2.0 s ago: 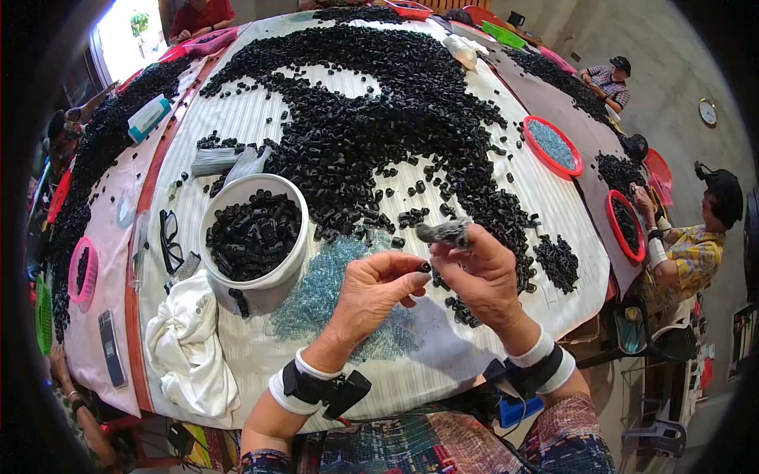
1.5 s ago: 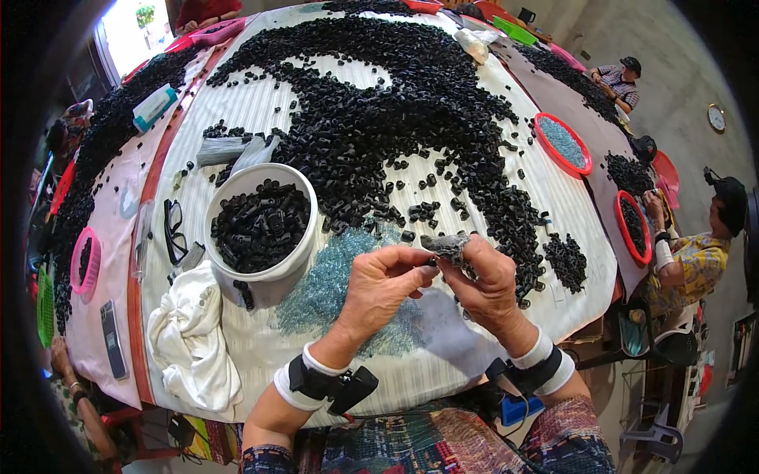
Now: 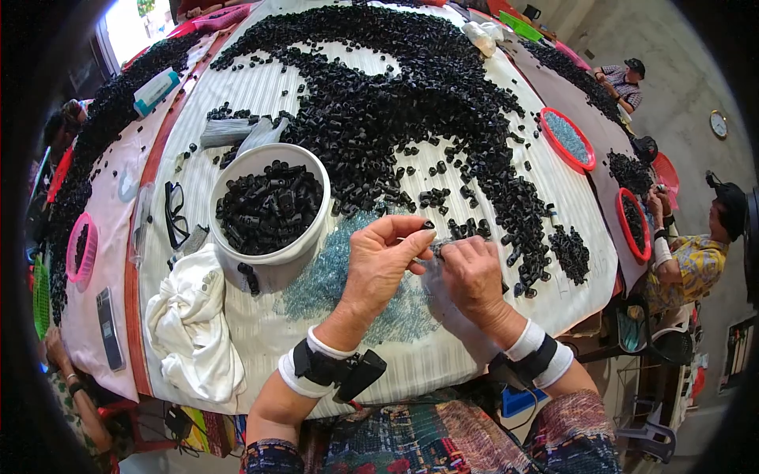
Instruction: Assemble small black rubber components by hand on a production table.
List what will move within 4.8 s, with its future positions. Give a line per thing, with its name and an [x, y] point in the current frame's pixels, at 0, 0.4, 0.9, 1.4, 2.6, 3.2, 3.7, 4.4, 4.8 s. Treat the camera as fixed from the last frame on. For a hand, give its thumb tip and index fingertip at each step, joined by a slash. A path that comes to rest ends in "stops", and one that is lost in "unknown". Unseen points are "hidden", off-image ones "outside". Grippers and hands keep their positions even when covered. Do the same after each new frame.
small black rubber component: [428, 225] [441, 242] [443, 245] [442, 253] [446, 255] [355, 201] hidden hidden hidden
left hand: [429, 234]/[427, 224] [439, 250]/[438, 240] [439, 254]/[439, 244] [434, 255]/[437, 249] [435, 251]/[442, 260] [426, 245]/[432, 237] [423, 233]/[432, 236] [421, 236]/[425, 239] [413, 233]/[416, 232]
right hand: [447, 262]/[445, 256] [463, 236]/[471, 218] [456, 244]/[465, 239] [457, 254]/[460, 248] [438, 265]/[455, 254] [346, 213]/[354, 180] [478, 207]/[487, 203] [469, 250]/[464, 236] [451, 252]/[443, 237]

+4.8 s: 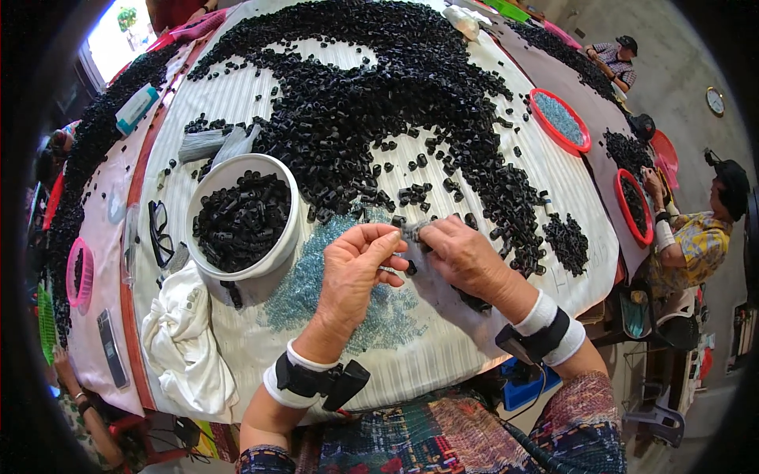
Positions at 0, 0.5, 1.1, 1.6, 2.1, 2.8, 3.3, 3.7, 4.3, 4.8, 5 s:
small black rubber component: hidden [408, 235] [396, 218] [407, 231] [411, 236] [424, 245] [425, 245] [413, 235] [398, 222] [407, 228] [423, 244]
left hand: [390, 234]/[395, 231] [404, 239]/[404, 236] [381, 221]/[386, 212] [404, 239]/[403, 229] [411, 243]/[409, 232] [423, 254]/[424, 244] [425, 255]/[423, 247] [424, 256]/[422, 247] [398, 231]/[395, 220] [409, 236]/[405, 228] [423, 251]/[420, 243]
right hand: [436, 249]/[426, 234] [423, 259]/[414, 232] [418, 291]/[410, 282] [432, 277]/[428, 264] [437, 290]/[429, 279] [435, 239]/[442, 202] [437, 248]/[441, 218] [446, 253]/[436, 237] [443, 247]/[444, 237] [441, 250]/[440, 231] [452, 238]/[459, 206]

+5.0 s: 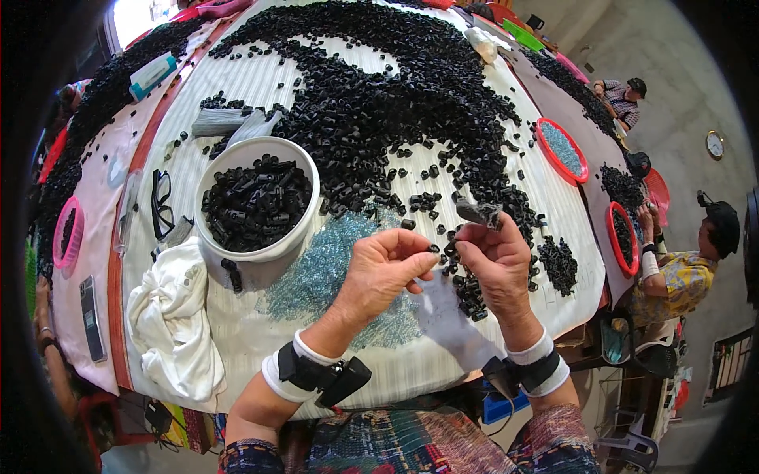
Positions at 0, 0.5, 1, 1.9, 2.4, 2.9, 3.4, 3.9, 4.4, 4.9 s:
small black rubber component: [433, 249] [435, 250] [417, 237] [434, 253] [435, 254] [435, 255] [435, 256] [433, 261] [429, 264] [438, 265]
left hand: [433, 255]/[430, 247] [435, 257]/[432, 249] [417, 243]/[413, 236] [433, 261]/[431, 250] [432, 263]/[433, 255] [433, 265]/[433, 257] [434, 263]/[432, 256] [426, 260]/[429, 260] [423, 259]/[425, 260] [432, 263]/[432, 264]
right hand: [461, 246]/[470, 217] [456, 245]/[466, 220] [469, 251]/[468, 241] [457, 249]/[462, 244] [448, 252]/[453, 245] [448, 258]/[454, 254] [447, 256]/[454, 248] [435, 280]/[440, 256] [417, 280]/[441, 256] [433, 273]/[450, 261]

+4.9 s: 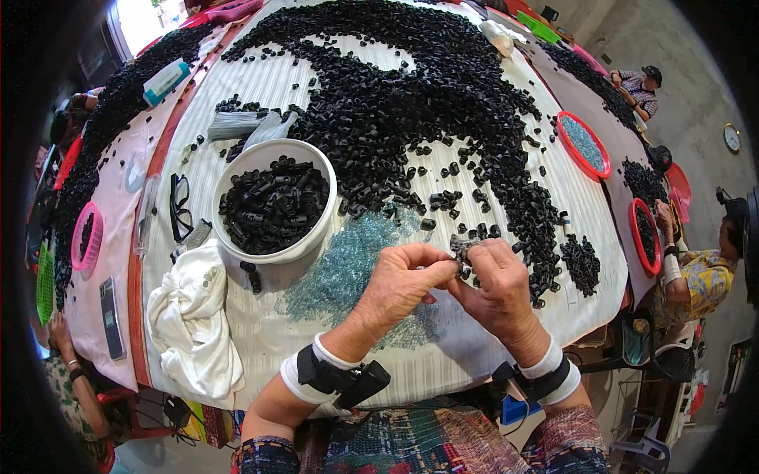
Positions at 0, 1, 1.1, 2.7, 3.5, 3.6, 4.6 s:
small black rubber component: [457, 265] [306, 166] [306, 166] hidden hidden hidden hidden
small black rubber component: hidden hidden hidden [418, 228] [450, 254] stops
left hand: [451, 264]/[451, 265] [286, 170]/[302, 170] [271, 168]/[289, 168] [417, 232]/[415, 222] [441, 255]/[443, 243] [440, 254]/[443, 243] [447, 263]/[448, 255]
right hand: [452, 274]/[469, 262] [461, 276]/[461, 255] [458, 278]/[457, 257] [439, 281]/[425, 265] [471, 254]/[477, 229] [470, 254]/[476, 230] [475, 261]/[478, 245]

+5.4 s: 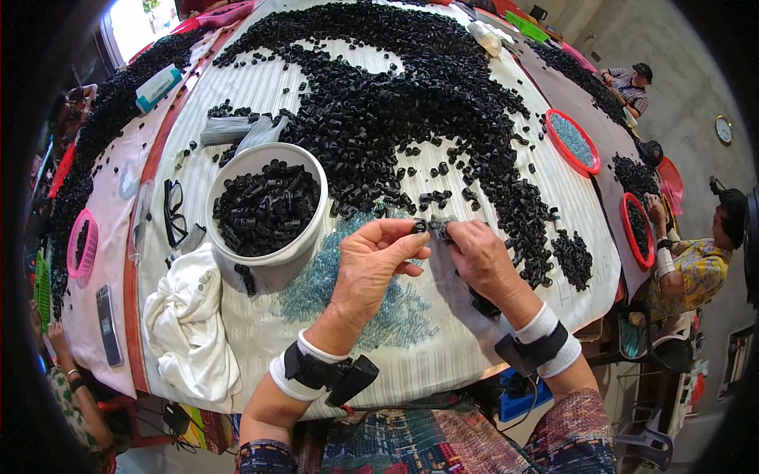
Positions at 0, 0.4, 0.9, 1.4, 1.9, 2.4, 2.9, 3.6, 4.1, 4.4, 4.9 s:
small black rubber component: [429, 238] [423, 231] [430, 236] [441, 246] [440, 251] [440, 253] [441, 257] [435, 257] [438, 261] [445, 262] [445, 265]
right hand: [457, 243]/[453, 232] [460, 246]/[462, 235] [453, 242]/[454, 234] [457, 242]/[465, 238] [460, 250]/[464, 243] [458, 251]/[465, 246] [457, 259]/[462, 252] [438, 275]/[449, 251] [433, 270]/[451, 263] stops

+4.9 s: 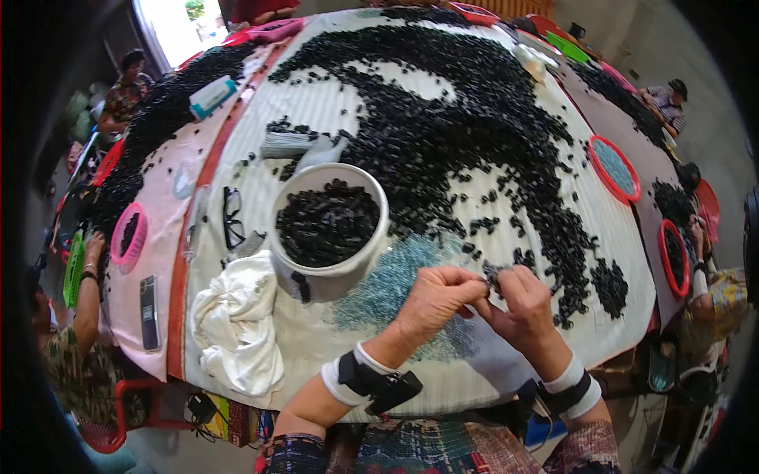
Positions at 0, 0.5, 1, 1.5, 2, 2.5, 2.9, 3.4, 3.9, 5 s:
small black rubber component: [489, 288] [494, 291] [496, 275] hidden hidden hidden hidden hidden hidden hidden
left hand: [483, 285]/[486, 289] [485, 287]/[490, 291] [475, 267]/[489, 277] [473, 261]/[490, 269] [429, 233]/[446, 249] [426, 235]/[440, 253] [456, 255]/[457, 258] [483, 289]/[479, 282] [477, 287]/[479, 278] [458, 258]/[459, 250]
right hand: [481, 294]/[499, 288] [483, 295]/[502, 290] [497, 282]/[502, 268] [390, 211]/[398, 167] [521, 261]/[523, 256] [470, 270]/[457, 257] [496, 276]/[494, 262] [499, 270]/[496, 260] [483, 251]/[489, 238] [497, 286]/[492, 274]

